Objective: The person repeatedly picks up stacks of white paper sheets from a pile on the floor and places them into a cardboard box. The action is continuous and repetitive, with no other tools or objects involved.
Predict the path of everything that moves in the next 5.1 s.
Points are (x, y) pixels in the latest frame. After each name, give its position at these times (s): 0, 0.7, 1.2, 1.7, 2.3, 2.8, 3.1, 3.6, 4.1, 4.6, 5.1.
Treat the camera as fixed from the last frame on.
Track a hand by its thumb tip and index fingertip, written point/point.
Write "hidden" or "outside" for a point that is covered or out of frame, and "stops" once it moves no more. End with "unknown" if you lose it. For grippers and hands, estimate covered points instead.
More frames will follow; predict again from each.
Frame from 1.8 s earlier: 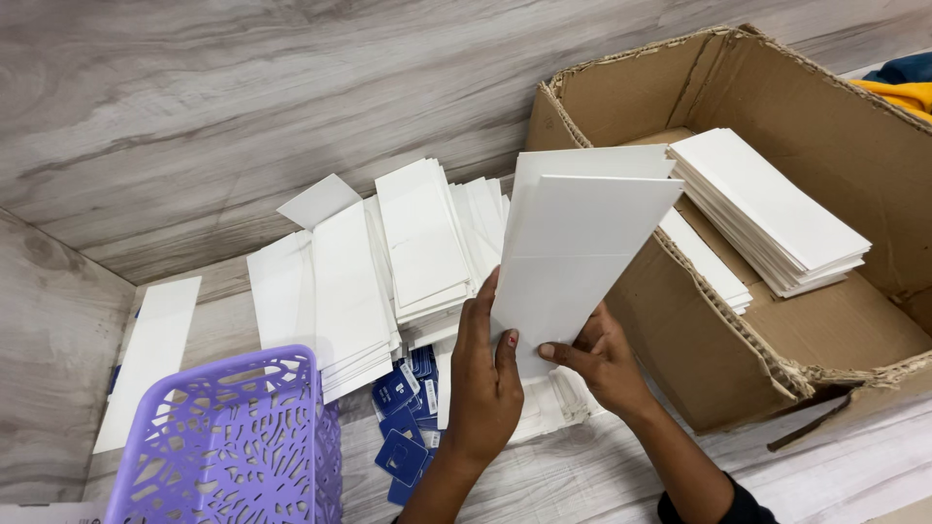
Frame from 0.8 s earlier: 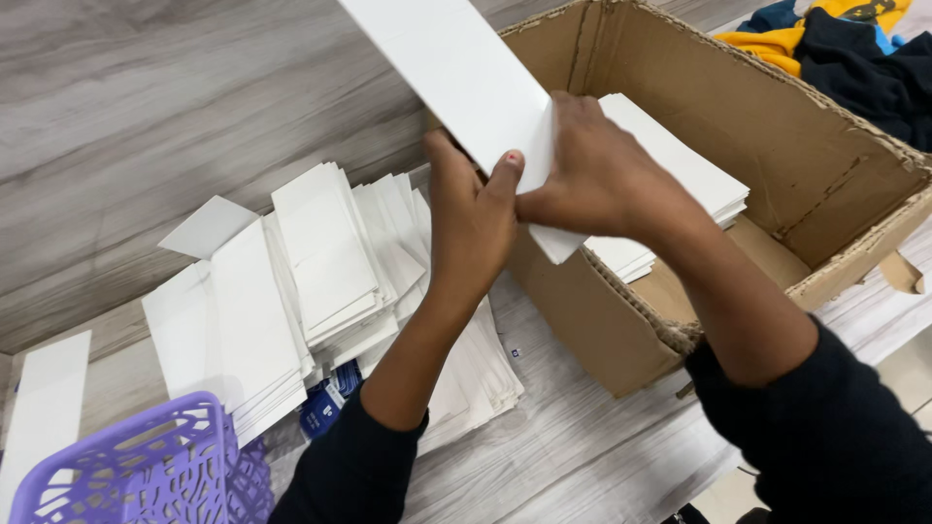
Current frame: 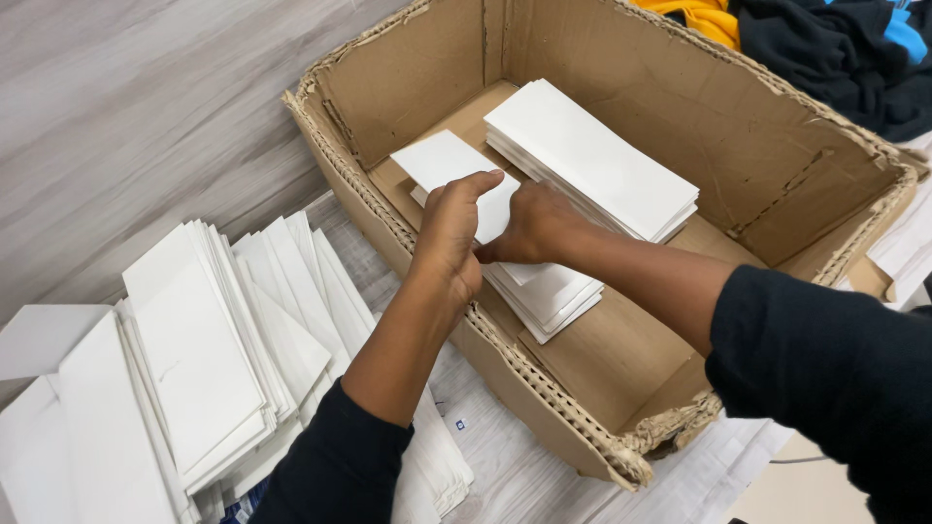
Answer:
stack of white paper sheets: (478, 204) (494, 240) (492, 244) (501, 247) (495, 229) stops
stack of white paper sheets: hidden hidden hidden hidden hidden (124, 389) (128, 391) (125, 416) (310, 446) (330, 427) (310, 422)
left hand: (494, 172)/(494, 176) (501, 178)/(453, 183) (499, 177)/(457, 179) (485, 176)/(482, 138) (223, 450)/(200, 413) (229, 446)/(175, 420) (231, 447)/(189, 425) (213, 484)/(197, 454) outside (202, 484)/(183, 450) outside/(381, 510)
right hand: (479, 266)/(532, 214) (506, 326)/(542, 214) (502, 326)/(539, 219) (488, 301)/(524, 230) (353, 461)/(340, 413) (311, 442)/(301, 438) (318, 435)/(305, 441) (317, 435)/(301, 442) (370, 419)/(326, 396) (362, 416)/(299, 402) (376, 401)/(323, 394)

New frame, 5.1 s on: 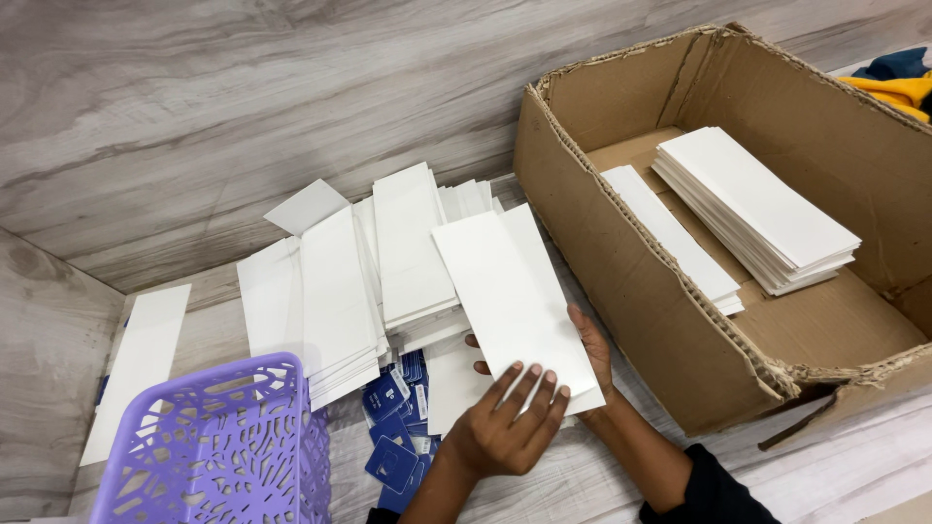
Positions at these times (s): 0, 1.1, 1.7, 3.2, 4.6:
stack of white paper sheets: (524, 306) (534, 316) stops
left hand: (563, 410)/(561, 385) (431, 331)/(436, 300) (560, 407)/(553, 383) (427, 326)/(426, 297) (436, 332)/(440, 306)

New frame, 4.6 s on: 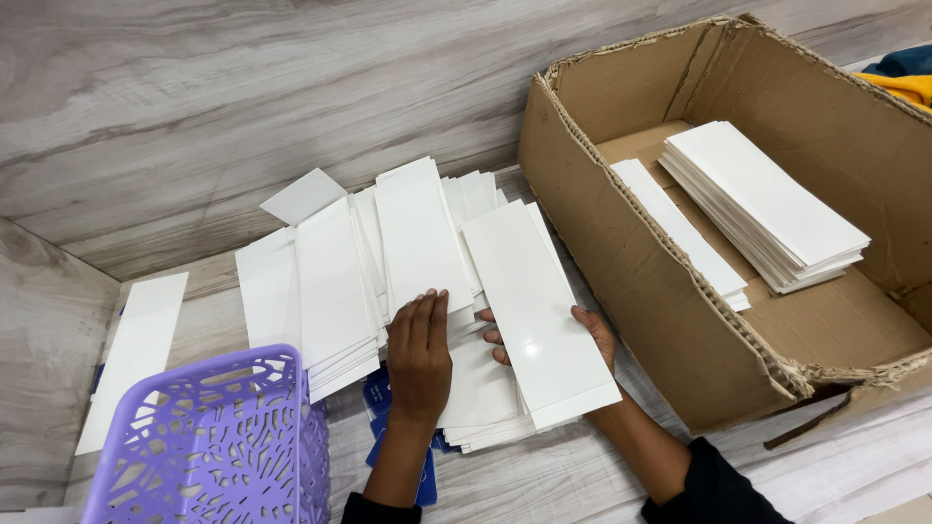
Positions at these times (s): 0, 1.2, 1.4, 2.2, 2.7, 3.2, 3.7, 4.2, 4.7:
stack of white paper sheets: (540, 311) (538, 316) (534, 317) (541, 266) (506, 281) (542, 137) (695, 165) (658, 236) (654, 238)
left hand: (435, 322)/(441, 295) (441, 323)/(445, 295) (510, 350)/(509, 329) (517, 358)/(467, 293) (499, 360)/(460, 312) (609, 260)/(551, 205) (740, 209)/(694, 173) (708, 221)/(687, 216) (704, 219)/(690, 211)
right hand: (578, 308)/(505, 301) (575, 312)/(502, 306) (571, 308)/(505, 308) (545, 359)/(552, 298) (513, 357)/(534, 312) (547, 254)/(607, 167) (690, 192)/(737, 199) (666, 269)/(681, 247) (657, 282)/(660, 240)

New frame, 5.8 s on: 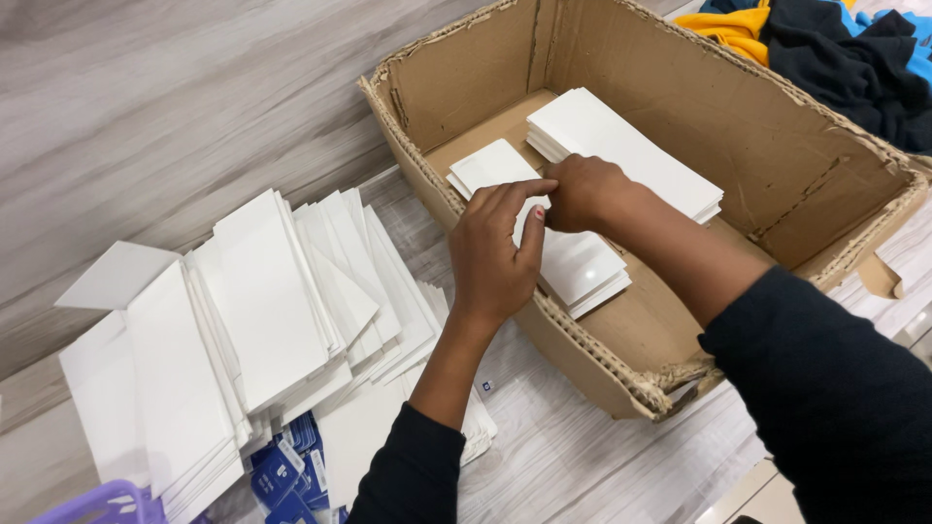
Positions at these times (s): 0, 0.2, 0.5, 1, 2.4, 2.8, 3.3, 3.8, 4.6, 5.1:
stack of white paper sheets: hidden hidden (246, 316) (250, 316) (401, 349) (406, 338) (410, 360) (400, 364) (412, 353) (409, 359)
left hand: (538, 214)/(550, 185) (519, 288)/(521, 245) (348, 365)/(309, 326) (302, 386)/(285, 355) (320, 393)/(296, 358) (416, 423)/(401, 396) (305, 390)/(281, 352) (431, 445)/(425, 420) (324, 403)/(317, 371) (369, 425)/(381, 398)
right hand: (542, 223)/(557, 192) (538, 230)/(539, 153) (426, 361)/(425, 300) (388, 374)/(375, 369) (457, 324)/(377, 332) (447, 321)/(394, 327) (441, 346)/(379, 340) (446, 339)/(389, 339) (440, 338)/(404, 341) (443, 337)/(397, 341)

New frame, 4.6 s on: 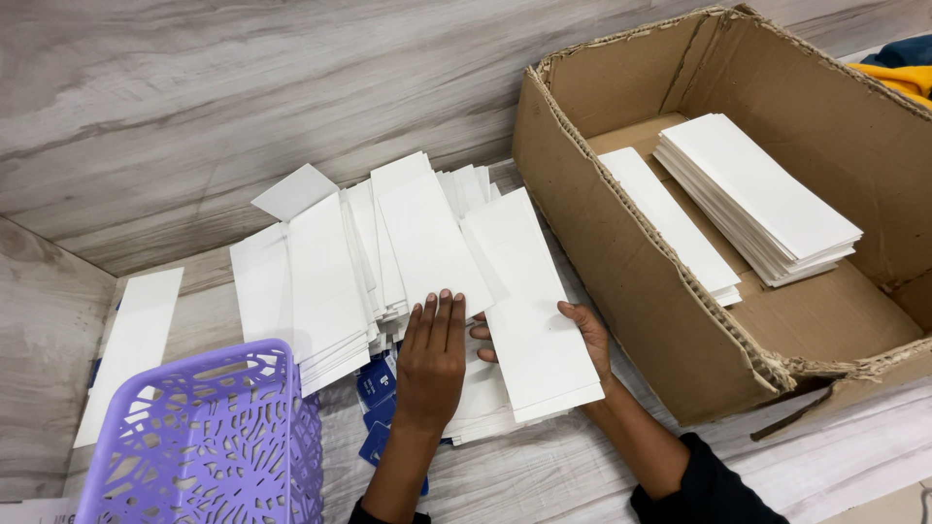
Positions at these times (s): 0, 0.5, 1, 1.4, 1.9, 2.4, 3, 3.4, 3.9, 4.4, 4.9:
left hand: (452, 325)/(455, 296) (498, 344)/(514, 323) (448, 316)/(438, 278) (467, 328)/(472, 301) (489, 320)/(476, 291) (440, 313)/(445, 284) (450, 296)/(423, 265) (451, 307)/(444, 280) (533, 362)/(516, 334) (462, 308)/(454, 282) (555, 383)/(522, 336)
right hand: (562, 297)/(520, 299) (566, 296)/(517, 295) (566, 308)/(500, 299) (563, 300)/(510, 303) (557, 309)/(521, 305) (562, 315)/(497, 299) (556, 321)/(521, 315) (565, 316)/(498, 301) (554, 311)/(520, 309) (559, 308)/(498, 308) (545, 318)/(512, 313)

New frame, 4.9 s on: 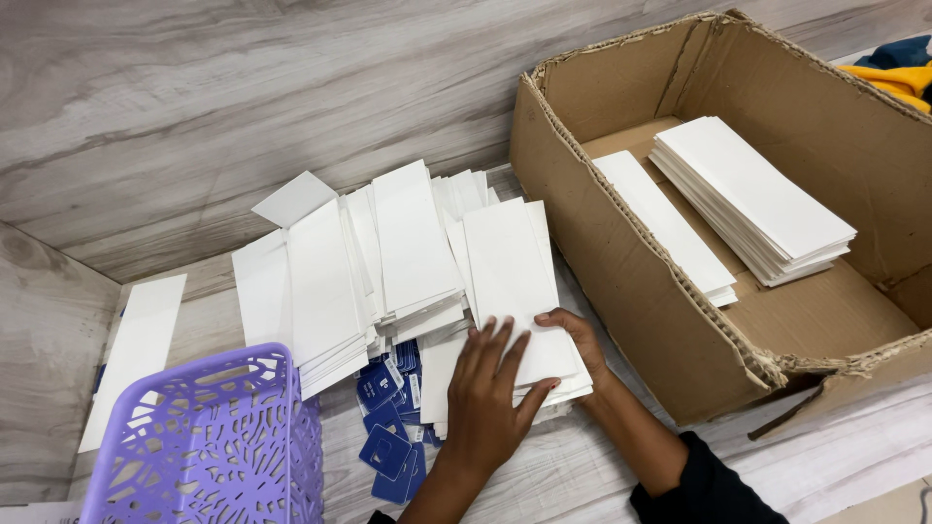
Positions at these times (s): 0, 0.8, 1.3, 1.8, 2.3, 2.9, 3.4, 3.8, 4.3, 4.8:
stack of white paper sheets: (521, 303) (496, 274) (536, 155) (699, 187) (654, 240) (671, 228) stops
stack of white paper sheets: hidden hidden hidden hidden hidden (423, 234) (423, 234) (428, 251) (533, 303) (531, 313)
left hand: (554, 380)/(521, 335) (487, 339)/(447, 296) (575, 246)/(515, 195) (714, 178)/(645, 143) (694, 179)/(627, 159) (683, 267)/(720, 209) (462, 308)/(432, 267) (462, 330)/(463, 312) (466, 327)/(452, 296) (502, 350)/(501, 334)
right hand: (543, 316)/(511, 312) (502, 347)/(526, 286) (538, 239)/(611, 159) (668, 205)/(707, 206) (631, 272)/(690, 216) (659, 217)/(659, 175) (510, 299)/(503, 276) (524, 309)/(496, 305) (564, 299)/(516, 292) (561, 298)/(518, 297)

